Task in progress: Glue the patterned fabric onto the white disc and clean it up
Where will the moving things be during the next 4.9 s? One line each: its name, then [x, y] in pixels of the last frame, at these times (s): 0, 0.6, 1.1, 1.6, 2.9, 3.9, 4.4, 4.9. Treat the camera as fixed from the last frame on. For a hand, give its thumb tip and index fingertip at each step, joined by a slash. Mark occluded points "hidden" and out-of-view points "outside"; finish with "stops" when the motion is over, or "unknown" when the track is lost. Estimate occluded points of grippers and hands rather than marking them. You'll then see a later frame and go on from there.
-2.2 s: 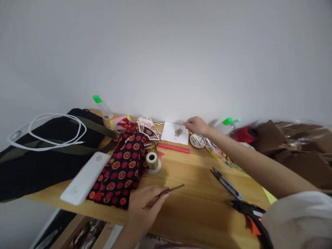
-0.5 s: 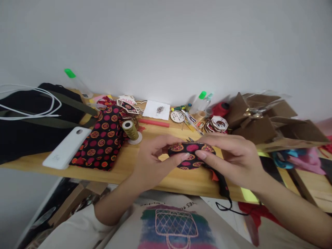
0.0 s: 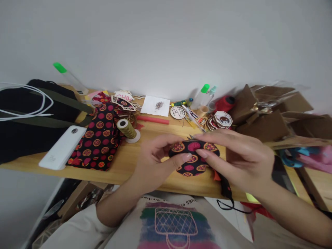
patterned fabric-covered disc: [192, 157] [192, 145] [195, 150] [192, 142] [189, 150] [161, 138] [156, 143] [148, 138]
left hand: [191, 157]/[187, 148] [192, 146]/[191, 139] [197, 150]/[194, 146] [191, 146]/[193, 147] [189, 149]/[185, 147] [157, 140]/[155, 141] [151, 140]/[149, 145] [144, 134]/[143, 136]
right hand: [199, 152]/[194, 139] [200, 139]/[198, 124] [204, 142]/[201, 133] [209, 127]/[210, 130] [200, 140]/[199, 140] [155, 120]/[162, 126] [158, 98]/[159, 103] [156, 99]/[159, 98]

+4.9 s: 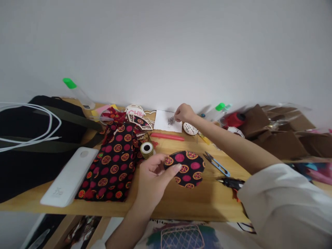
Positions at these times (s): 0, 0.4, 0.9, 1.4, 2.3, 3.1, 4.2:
patterned fabric-covered disc: [185, 169] [187, 170] [187, 170] [184, 169] [187, 156] [209, 157] [217, 173]
left hand: [180, 164]/[177, 165] [183, 165]/[179, 166] [182, 164]/[179, 164] [178, 162]/[174, 159] [182, 152]/[174, 149] [204, 156]/[195, 150] [213, 168]/[213, 169]
right hand: [171, 115]/[172, 114] [170, 117]/[171, 115] [170, 115]/[170, 113] [171, 114]/[172, 111] [188, 122]/[184, 127] [224, 142]/[223, 145] [222, 162]/[213, 159]

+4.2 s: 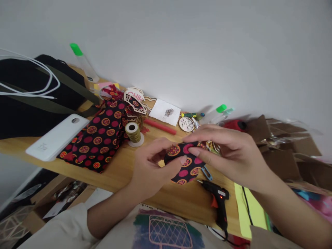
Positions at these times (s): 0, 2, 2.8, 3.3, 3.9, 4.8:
patterned fabric-covered disc: [185, 162] [151, 174] [142, 180] [145, 177] [152, 170] [155, 174]
white tissue with dark scraps: [165, 112] hidden [167, 159] [168, 165] stops
black hot glue gun: [218, 195] [218, 195] [218, 195] [222, 196] [218, 193] [230, 185]
left hand: [185, 158]/[184, 158] [154, 163]/[154, 155] [148, 171]/[148, 163] [150, 169]/[148, 159] [159, 163]/[157, 155] [163, 167]/[159, 157]

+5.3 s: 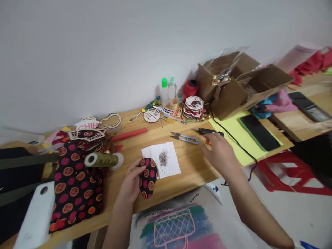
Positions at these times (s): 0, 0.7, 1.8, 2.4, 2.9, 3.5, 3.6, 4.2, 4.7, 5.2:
patterned fabric-covered disc: [147, 178] [144, 166] [141, 163] [141, 162] [142, 163] [142, 163] [142, 163] [141, 164] [139, 163] [146, 164]
blue thread snips: [185, 138] [191, 146] [182, 146] [182, 146] [182, 146] [182, 146] [182, 146] [182, 146] [182, 146] [191, 149]
left hand: [149, 167]/[146, 160] [146, 158]/[145, 152] [143, 154]/[141, 151] [143, 154]/[140, 151] [144, 155]/[141, 151] [144, 155]/[141, 151] [144, 155]/[141, 151] [143, 155]/[142, 151] [140, 154]/[140, 150] [147, 157]/[147, 152]
right hand: [203, 143]/[203, 138] [196, 152]/[195, 149] [175, 170]/[178, 150] [181, 187]/[179, 158] [178, 197]/[173, 165] [184, 159]/[180, 151] [183, 156]/[180, 151] [174, 154]/[173, 155] [161, 154]/[160, 157] [196, 151]/[197, 143]

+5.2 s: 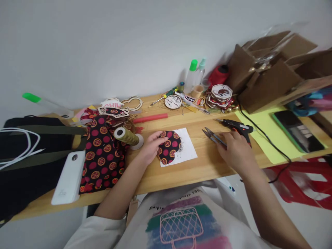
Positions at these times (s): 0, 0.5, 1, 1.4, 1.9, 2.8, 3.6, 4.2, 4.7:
patterned fabric-covered disc: [169, 147] [177, 150] [181, 151] [179, 131] [187, 145] [177, 151] [179, 152] stops
blue thread snips: [215, 138] [214, 142] [213, 140] [207, 132] [205, 123] [190, 140] stops
left hand: [171, 139]/[169, 135] [180, 143]/[177, 139] [187, 144]/[184, 140] [174, 131]/[167, 128] [176, 143]/[174, 124] [180, 148]/[180, 145] [181, 149]/[182, 147] stops
right hand: [220, 142]/[220, 135] [219, 147]/[215, 145] [209, 148]/[208, 148] [198, 136]/[195, 140] [191, 136]/[189, 138] [198, 146]/[198, 158] [198, 143]/[209, 160] stops

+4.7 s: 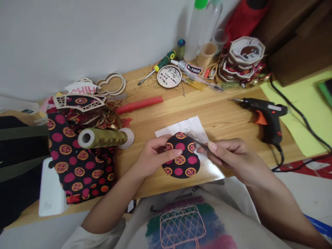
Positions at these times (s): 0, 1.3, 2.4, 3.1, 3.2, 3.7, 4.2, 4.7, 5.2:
patterned fabric-covered disc: [181, 156] [178, 162] [174, 164] stops
blue thread snips: [200, 144] [198, 150] [194, 152] [193, 153] [193, 153] [194, 153] [197, 152] [194, 153] [193, 153]
left hand: [183, 152]/[183, 150] [181, 158]/[179, 159] [177, 159]/[177, 159] stops
right hand: [208, 143]/[224, 165] [206, 151]/[200, 164] [202, 152]/[196, 167] [200, 153]/[195, 167] [200, 153]/[195, 167] [201, 154]/[196, 165] [203, 152]/[197, 163] [201, 152]/[195, 166] [201, 153]/[197, 168]

